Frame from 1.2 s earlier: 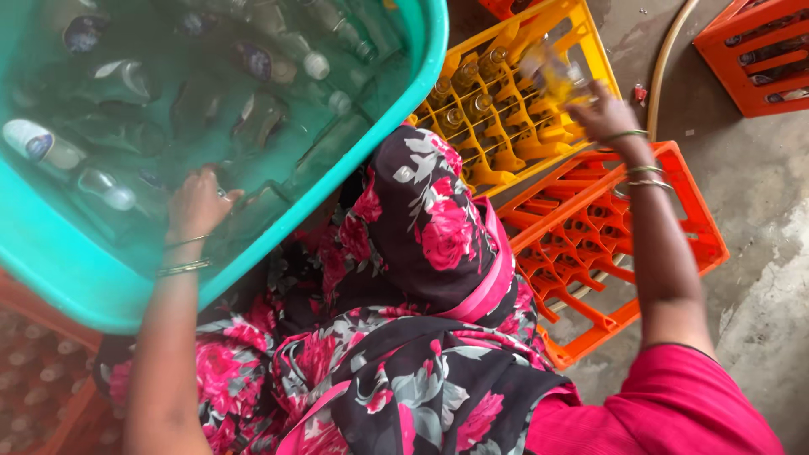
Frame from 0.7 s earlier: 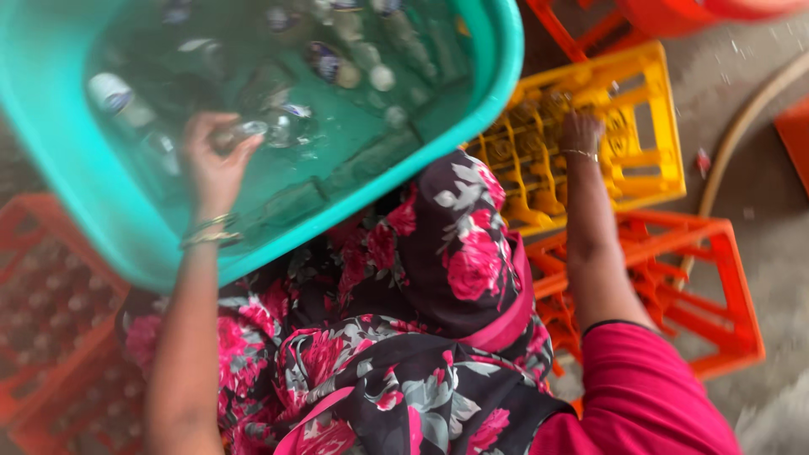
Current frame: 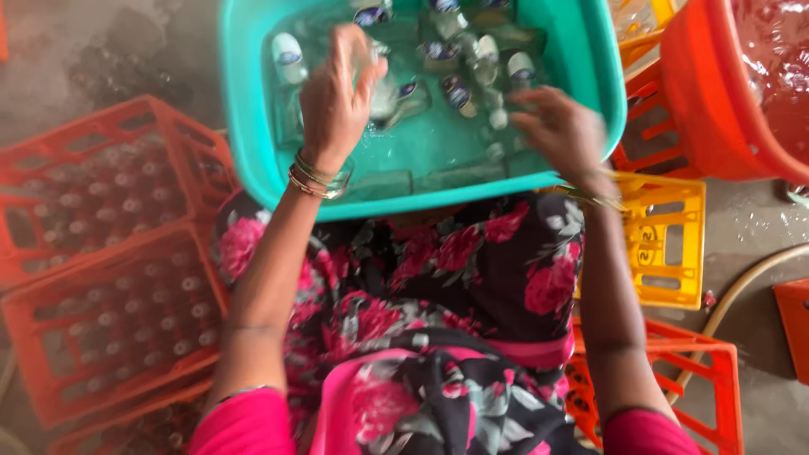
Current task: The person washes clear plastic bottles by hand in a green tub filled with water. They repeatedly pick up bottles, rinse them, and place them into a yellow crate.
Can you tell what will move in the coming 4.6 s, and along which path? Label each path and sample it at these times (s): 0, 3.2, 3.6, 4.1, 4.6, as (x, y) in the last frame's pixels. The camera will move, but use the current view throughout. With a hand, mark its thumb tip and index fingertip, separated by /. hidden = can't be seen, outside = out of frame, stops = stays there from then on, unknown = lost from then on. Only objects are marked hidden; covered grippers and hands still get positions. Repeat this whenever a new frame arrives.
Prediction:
clear bottle with blue label: (370, 73) (387, 57) (428, 100) (428, 156) (418, 161)
left hand: (385, 61)/(360, 39) (407, 88)/(381, 62) (446, 121)/(425, 85) (408, 177)/(399, 140) (395, 184)/(387, 151)
right hand: (526, 123)/(527, 102) outside (459, 125)/(463, 98) (457, 172)/(453, 140) (447, 167)/(451, 144)

